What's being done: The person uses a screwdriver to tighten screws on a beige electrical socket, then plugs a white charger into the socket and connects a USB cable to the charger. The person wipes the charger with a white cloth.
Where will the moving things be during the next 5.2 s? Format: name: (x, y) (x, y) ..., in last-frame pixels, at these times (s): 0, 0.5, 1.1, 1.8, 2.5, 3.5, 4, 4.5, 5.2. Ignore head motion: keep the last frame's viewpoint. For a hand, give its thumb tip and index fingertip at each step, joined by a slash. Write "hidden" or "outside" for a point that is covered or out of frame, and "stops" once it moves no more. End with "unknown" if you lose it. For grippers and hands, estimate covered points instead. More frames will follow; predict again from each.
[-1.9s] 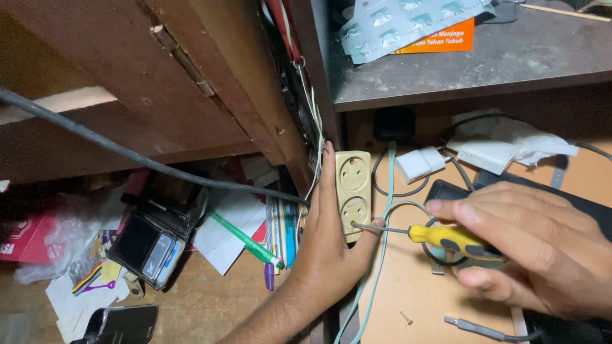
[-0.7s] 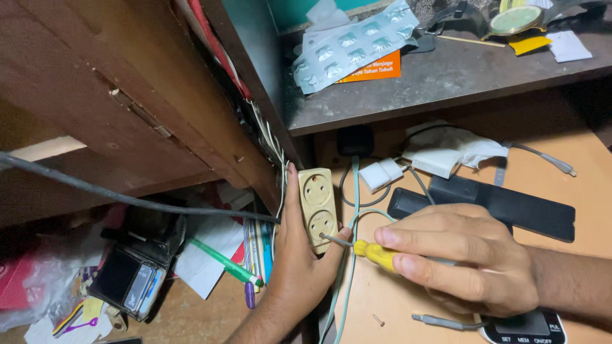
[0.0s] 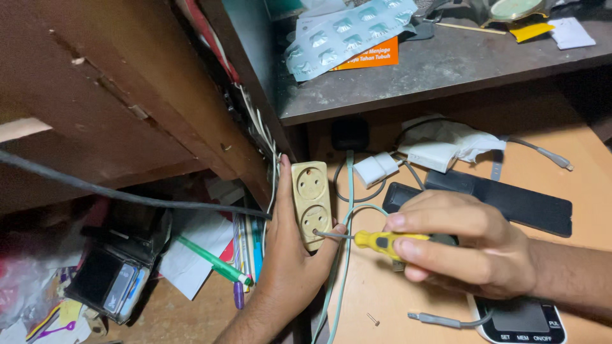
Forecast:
right hand: (402, 272)/(403, 244) (409, 271)/(413, 234) (399, 265)/(396, 229) (409, 283)/(402, 250) (417, 262)/(403, 235) (407, 288)/(391, 238) (392, 259)/(412, 216) (393, 257)/(409, 222) (404, 260)/(404, 237)

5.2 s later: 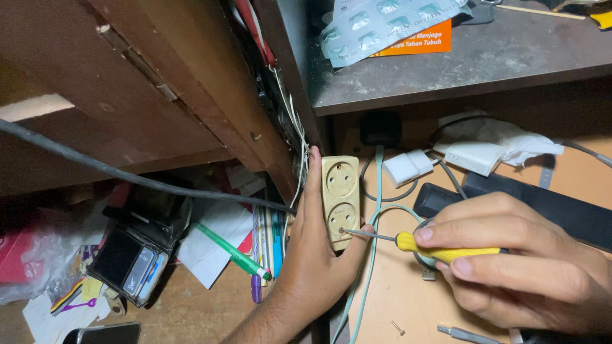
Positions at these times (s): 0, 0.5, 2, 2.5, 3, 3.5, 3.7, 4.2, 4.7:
yellow-handled screwdriver: (425, 247) (421, 249) (424, 260) (420, 268) (427, 259) (421, 260) (425, 254) (417, 252) (421, 258)
right hand: (445, 272)/(454, 249) (442, 287)/(456, 256) (447, 306)/(434, 246) (444, 306)/(440, 294) (438, 298)/(454, 278) (431, 293)/(444, 279) (443, 293)/(440, 269) (443, 292)/(435, 263) (438, 303)/(441, 248)

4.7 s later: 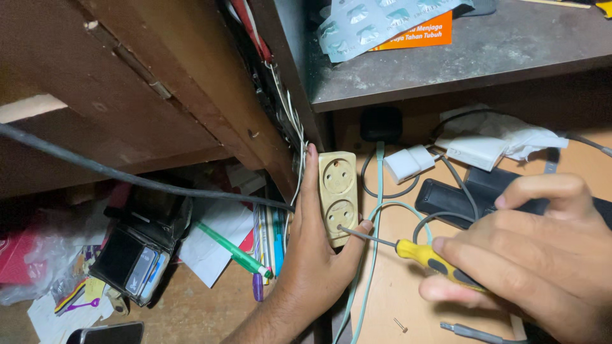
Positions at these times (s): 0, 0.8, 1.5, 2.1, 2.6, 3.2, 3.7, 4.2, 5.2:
yellow-handled screwdriver: (424, 256) (425, 240) (430, 246) (433, 253) (419, 267) (420, 259) (417, 272) (404, 273) (407, 255)
left hand: (364, 220)/(305, 145) (369, 224)/(313, 146) (365, 222)/(310, 144) (366, 222)/(309, 143) (370, 223)/(311, 147) (368, 223)/(310, 145) (366, 225)/(317, 147) (370, 225)/(319, 159) (361, 217)/(313, 156)
right hand: (441, 301)/(444, 246) (436, 282)/(442, 239) (447, 292)/(445, 224) (446, 295)/(449, 238) (426, 303)/(427, 276) (438, 296)/(436, 246) (419, 295)/(427, 246) (435, 293)/(426, 282) (411, 288)/(418, 250)

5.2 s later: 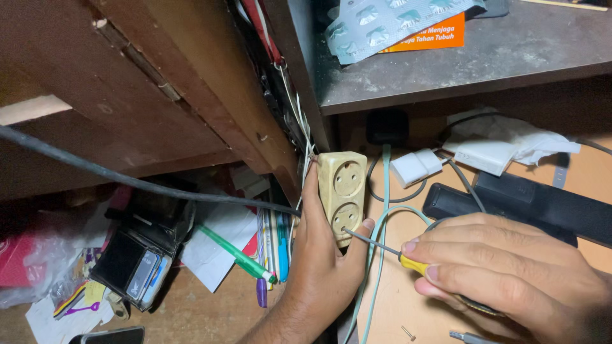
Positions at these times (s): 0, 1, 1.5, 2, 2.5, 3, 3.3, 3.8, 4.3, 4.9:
beige double electrical socket: (344, 199) (351, 209) (348, 219) (365, 242) (371, 237) (367, 236) (369, 234) (369, 227) stops
yellow-handled screwdriver: (423, 269) (478, 233) (447, 205) (438, 214) (446, 216) stops
small metal screw: (408, 333) (408, 333) (408, 333) (408, 333) (408, 333) (409, 331) (409, 330) (403, 325) (405, 275) (404, 277)
left hand: (364, 221)/(316, 159) (375, 234)/(319, 156) (375, 241)/(331, 165) (379, 267)/(361, 186) (386, 261)/(366, 180) (381, 258)/(360, 180) (380, 259)/(362, 187) (385, 249)/(380, 199) (386, 276)/(388, 247) (394, 279)/(391, 245)
right hand: (418, 296)/(426, 257) (503, 236)/(535, 210) (447, 193)/(445, 175) (420, 217)/(415, 200) (433, 297)/(440, 291) (418, 342)/(416, 330) (405, 325)/(412, 312) (419, 330)/(423, 322) (414, 268)/(412, 272) (414, 271)/(412, 272)

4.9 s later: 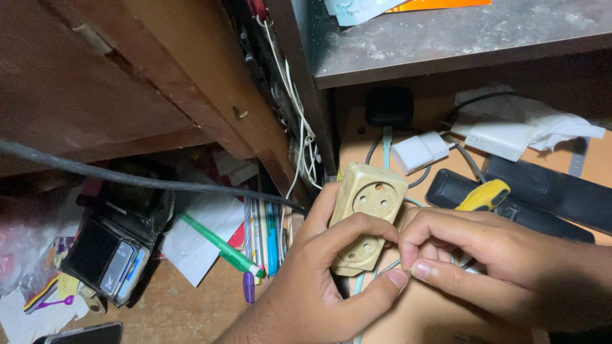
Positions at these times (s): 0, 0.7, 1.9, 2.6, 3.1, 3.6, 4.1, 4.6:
beige double electrical socket: (367, 220) (370, 218) (371, 219) (381, 234) (382, 241) stops
left hand: (400, 280)/(397, 240) (396, 281)/(400, 239) (409, 270)/(402, 235) (400, 260)/(380, 173) (402, 271)/(385, 178) (407, 267)/(383, 170) stops
right hand: (420, 267)/(417, 268) (421, 265)/(415, 264) (424, 280)/(412, 265) (439, 219)/(425, 198) (427, 223)/(408, 200) stops

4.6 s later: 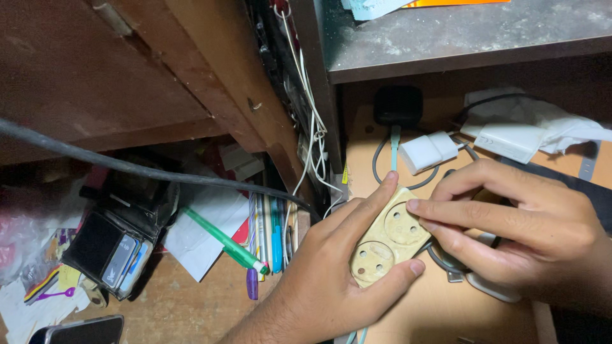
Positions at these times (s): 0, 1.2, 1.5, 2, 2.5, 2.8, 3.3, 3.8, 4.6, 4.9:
beige double electrical socket: (391, 239) (393, 240) (395, 242) (394, 241) (393, 243) (395, 245) (399, 246) (403, 249) (392, 233) (390, 227)
small metal screw: hidden (419, 217) (418, 221) (419, 218) (418, 221) (420, 222) (423, 219) (427, 223) (419, 218) (401, 205)
left hand: (419, 268)/(395, 168) (424, 271)/(395, 170) (423, 276)/(396, 174) (420, 275)/(395, 174) (422, 277)/(396, 174) (422, 279)/(398, 179) (427, 280)/(398, 184) (431, 283)/(405, 191) (418, 254)/(422, 231) (399, 237)/(398, 216)
right hand: (434, 223)/(419, 201) (436, 226)/(427, 205) (435, 232)/(427, 210) (435, 230)/(426, 209) (434, 235)/(428, 213) (436, 235)/(432, 218) (437, 232)/(420, 201) (437, 237)/(429, 209) (442, 234)/(426, 211) (461, 229)/(428, 186)

